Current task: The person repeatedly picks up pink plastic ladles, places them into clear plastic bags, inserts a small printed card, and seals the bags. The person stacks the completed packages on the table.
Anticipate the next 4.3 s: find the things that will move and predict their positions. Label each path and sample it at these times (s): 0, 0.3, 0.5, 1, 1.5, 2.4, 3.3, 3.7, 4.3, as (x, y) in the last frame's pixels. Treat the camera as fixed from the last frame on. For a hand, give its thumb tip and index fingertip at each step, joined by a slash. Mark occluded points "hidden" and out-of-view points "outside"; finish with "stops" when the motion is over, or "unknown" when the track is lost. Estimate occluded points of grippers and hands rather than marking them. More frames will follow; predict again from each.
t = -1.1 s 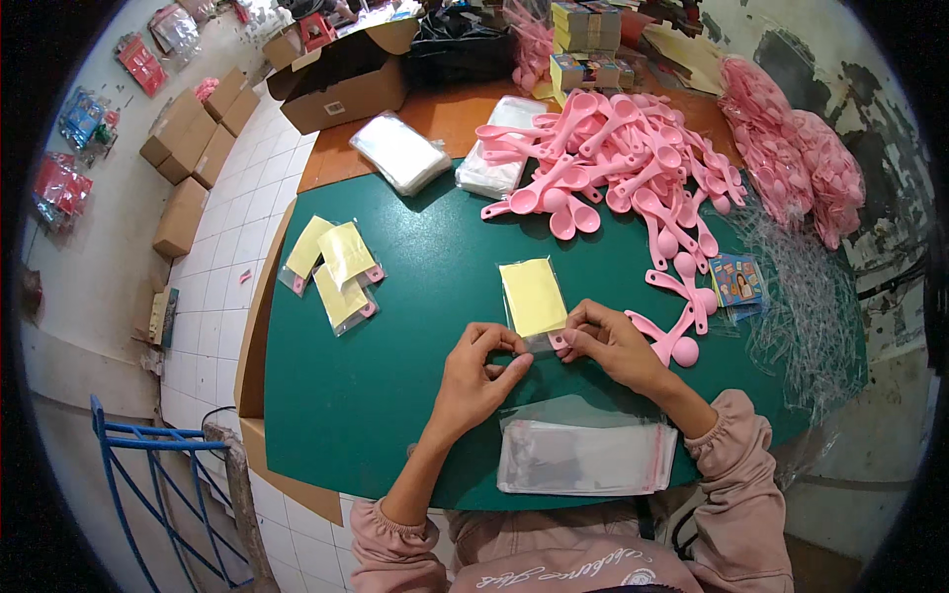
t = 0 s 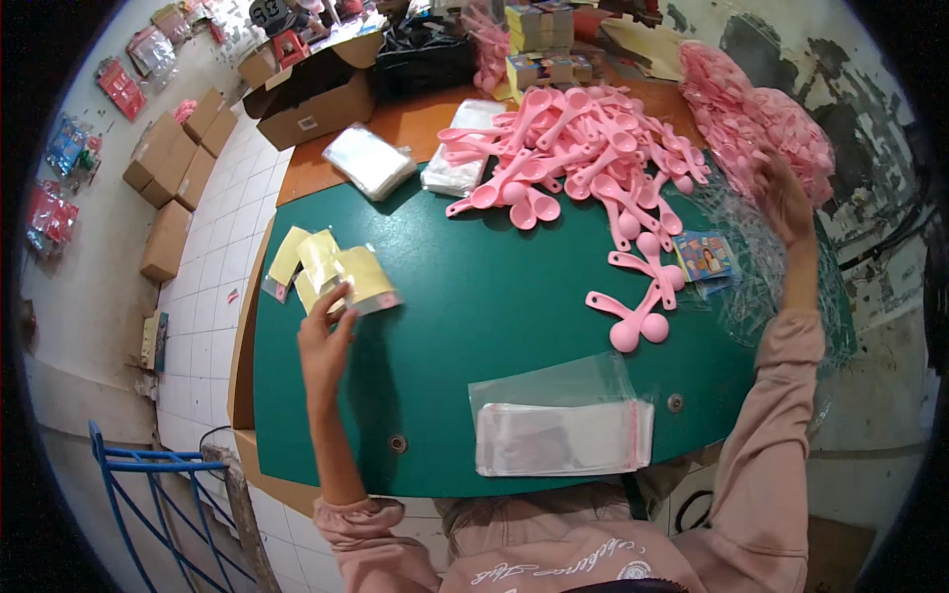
clear plastic bag: (549, 385) (549, 385) (549, 379) (529, 355) (529, 346) (523, 315) (523, 328) (518, 349) (539, 346)
pink plastic ladle: (627, 314) (627, 314) (619, 302) (579, 283) (567, 300) (494, 344) (497, 341) (499, 359) (530, 355)
small printed card: (707, 256) (707, 256) (707, 256) (707, 256) (707, 256) (707, 256) (588, 275) (566, 328) (548, 334)
left hand: (355, 311)/(342, 282) (519, 344)/(510, 329) (570, 369)/(565, 347) (527, 325)/(522, 313) (534, 320)/(533, 297) (507, 277)/(537, 285) (527, 288)/(540, 299) (541, 314)/(551, 310) (517, 338)/(521, 293)
right hand: (751, 193)/(743, 178) (634, 279)/(626, 253) (592, 291)/(587, 266) (611, 259)/(614, 244) (595, 272)/(601, 251) (677, 241)/(660, 217) (619, 239)/(621, 230) (579, 298)/(592, 284) (562, 324)/(571, 312)

